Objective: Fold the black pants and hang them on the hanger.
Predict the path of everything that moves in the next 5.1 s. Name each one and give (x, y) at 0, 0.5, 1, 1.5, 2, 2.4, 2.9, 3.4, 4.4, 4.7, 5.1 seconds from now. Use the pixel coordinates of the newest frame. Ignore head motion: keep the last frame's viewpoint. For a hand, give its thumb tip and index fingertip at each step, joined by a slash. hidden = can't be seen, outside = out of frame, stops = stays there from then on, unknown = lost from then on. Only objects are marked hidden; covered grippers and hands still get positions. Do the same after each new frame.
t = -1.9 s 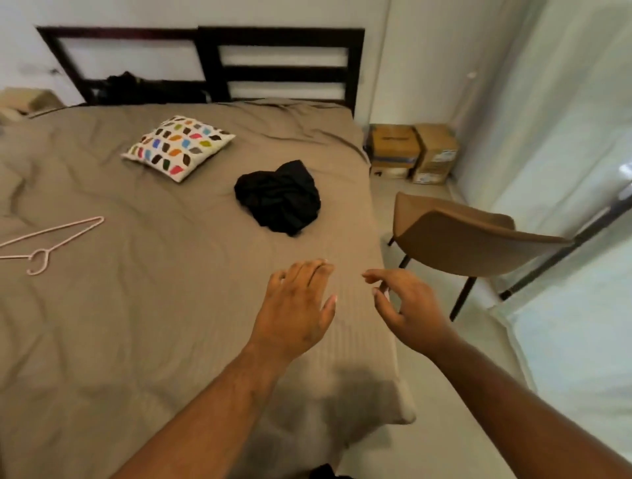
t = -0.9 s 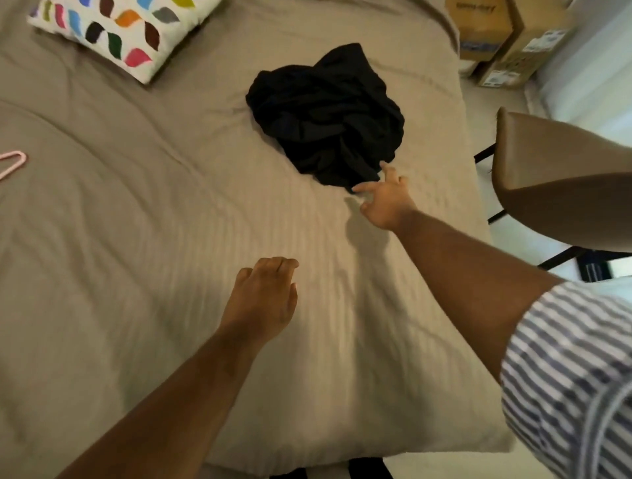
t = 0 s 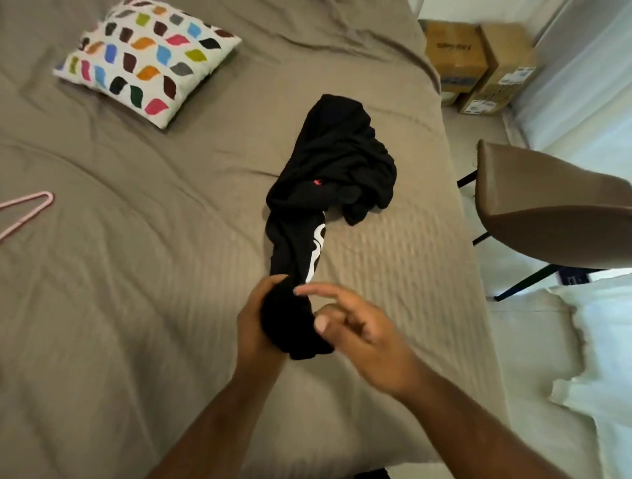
black printed pants: (314, 198) (300, 253) (236, 198) (328, 367) (320, 377) (321, 421) outside outside (359, 435) (346, 448) outside
left hand: (287, 287)/(294, 291) (196, 298)/(262, 321) outside (273, 350)/(305, 404) (290, 422)/(302, 415) outside outside/(318, 384) outside unknown
right hand: (317, 317)/(298, 300) (319, 296)/(308, 272) (433, 239)/(426, 222) outside (360, 325)/(364, 308) (325, 334)/(319, 330) (401, 475)/(355, 466) outside unknown

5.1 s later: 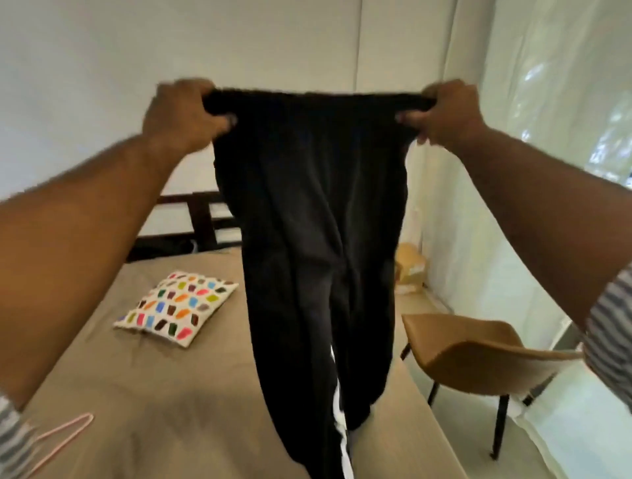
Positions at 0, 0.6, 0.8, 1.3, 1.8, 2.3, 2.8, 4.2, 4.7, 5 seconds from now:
black printed pants: (316, 247) (322, 326) (300, 411) (305, 441) (323, 399) (305, 382) (333, 320) hidden hidden (329, 392)
left hand: (234, 121)/(218, 109) (220, 353)/(241, 338) outside outside (294, 412)/(293, 393) (309, 402)/(309, 379) (325, 334)/(301, 306) unknown
right hand: (399, 120)/(417, 124) (418, 333)/(421, 319) outside/(407, 470) outside (361, 390)/(383, 365) (310, 413)/(306, 383) (347, 310)/(336, 289) unknown

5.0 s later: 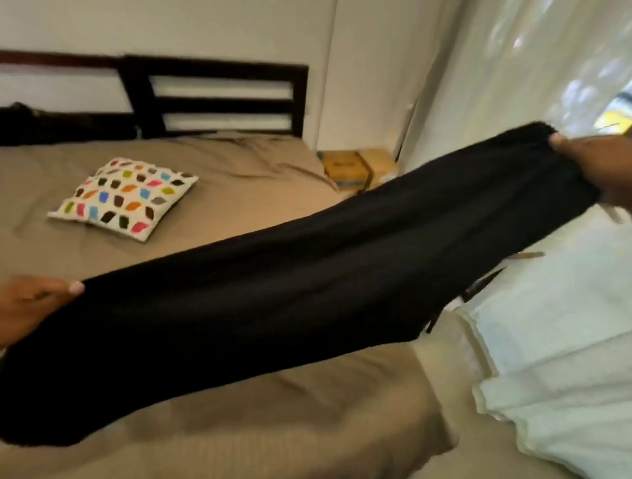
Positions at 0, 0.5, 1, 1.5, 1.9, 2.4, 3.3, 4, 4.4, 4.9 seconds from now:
black printed pants: (306, 281) (257, 363) (267, 363) (267, 363) (267, 363) (253, 371) (215, 385) (240, 365) stops
right hand: (540, 132)/(543, 158) (357, 288)/(364, 280) (345, 311)/(346, 294) (350, 305)/(354, 289) (315, 330)/(318, 312) (120, 427)/(120, 407) (63, 386)/(71, 364) (42, 368)/(35, 356) (148, 381)/(147, 359) (339, 322)/(357, 317)

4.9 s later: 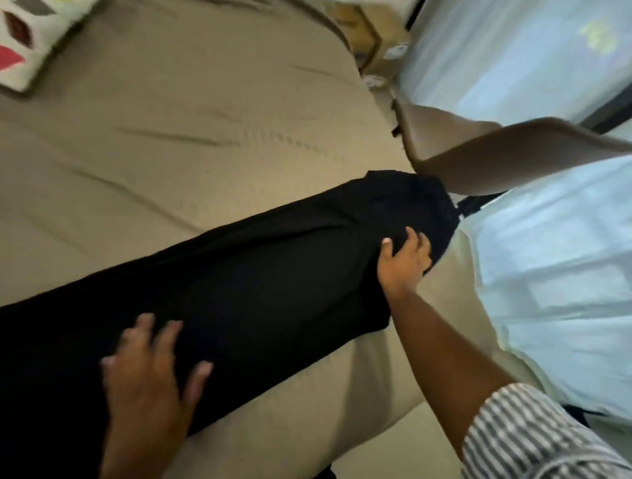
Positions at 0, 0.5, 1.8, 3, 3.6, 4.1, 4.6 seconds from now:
black printed pants: (242, 306) (249, 287) (277, 306) stops
pink plastic hanger: outside outside outside outside outside (287, 302) (304, 305)
left hand: (199, 370)/(165, 335) (215, 406)/(237, 335) (152, 305)/(102, 283) outside outside (292, 332)/(291, 323) outside
right hand: (389, 240)/(411, 231) (451, 226)/(453, 231) (363, 246)/(376, 220) (36, 470)/(91, 324) outside/(43, 322) (274, 346)/(262, 351) (303, 324)/(284, 335)

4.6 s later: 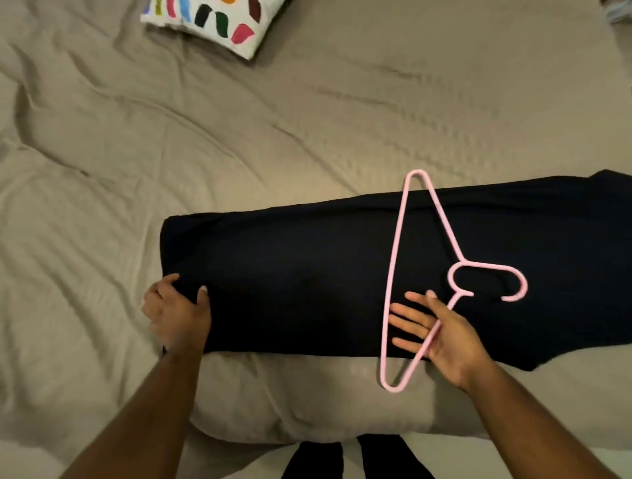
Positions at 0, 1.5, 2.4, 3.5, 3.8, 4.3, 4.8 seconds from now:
black printed pants: (415, 272) (403, 270) (403, 272) (424, 276) (394, 275) (410, 270) (416, 269)
pink plastic hanger: (434, 277) (40, 313) (152, 244) (253, 270) (253, 264) (455, 276) (589, 226)
left hand: (205, 291)/(176, 282) (71, 302)/(104, 288) (183, 236)/(199, 230) (235, 259)/(234, 261) (145, 256)/(150, 254) (163, 262)/(164, 273) (443, 339)/(393, 272)
right hand: (428, 294)/(406, 298) (199, 295)/(230, 264) (184, 261)/(180, 248) (306, 268)/(289, 267) (311, 262)/(293, 263) (499, 276)/(477, 273) (540, 228)/(515, 238)

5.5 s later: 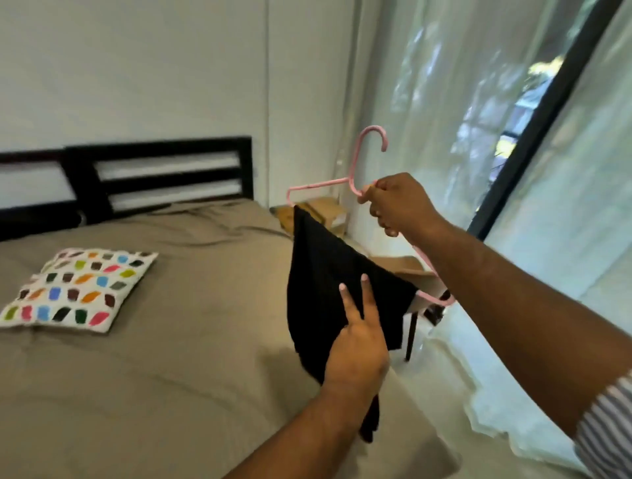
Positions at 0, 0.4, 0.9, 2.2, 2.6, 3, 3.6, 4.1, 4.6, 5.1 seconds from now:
black printed pants: (331, 301) (400, 237) (569, 322) hidden hidden hidden hidden hidden hidden hidden
pink plastic hanger: (360, 212) outside outside hidden hidden hidden hidden hidden hidden hidden
left hand: (369, 333)/(363, 277) (338, 201)/(336, 189) outside unknown
right hand: (370, 194)/(363, 204) outside outside unknown

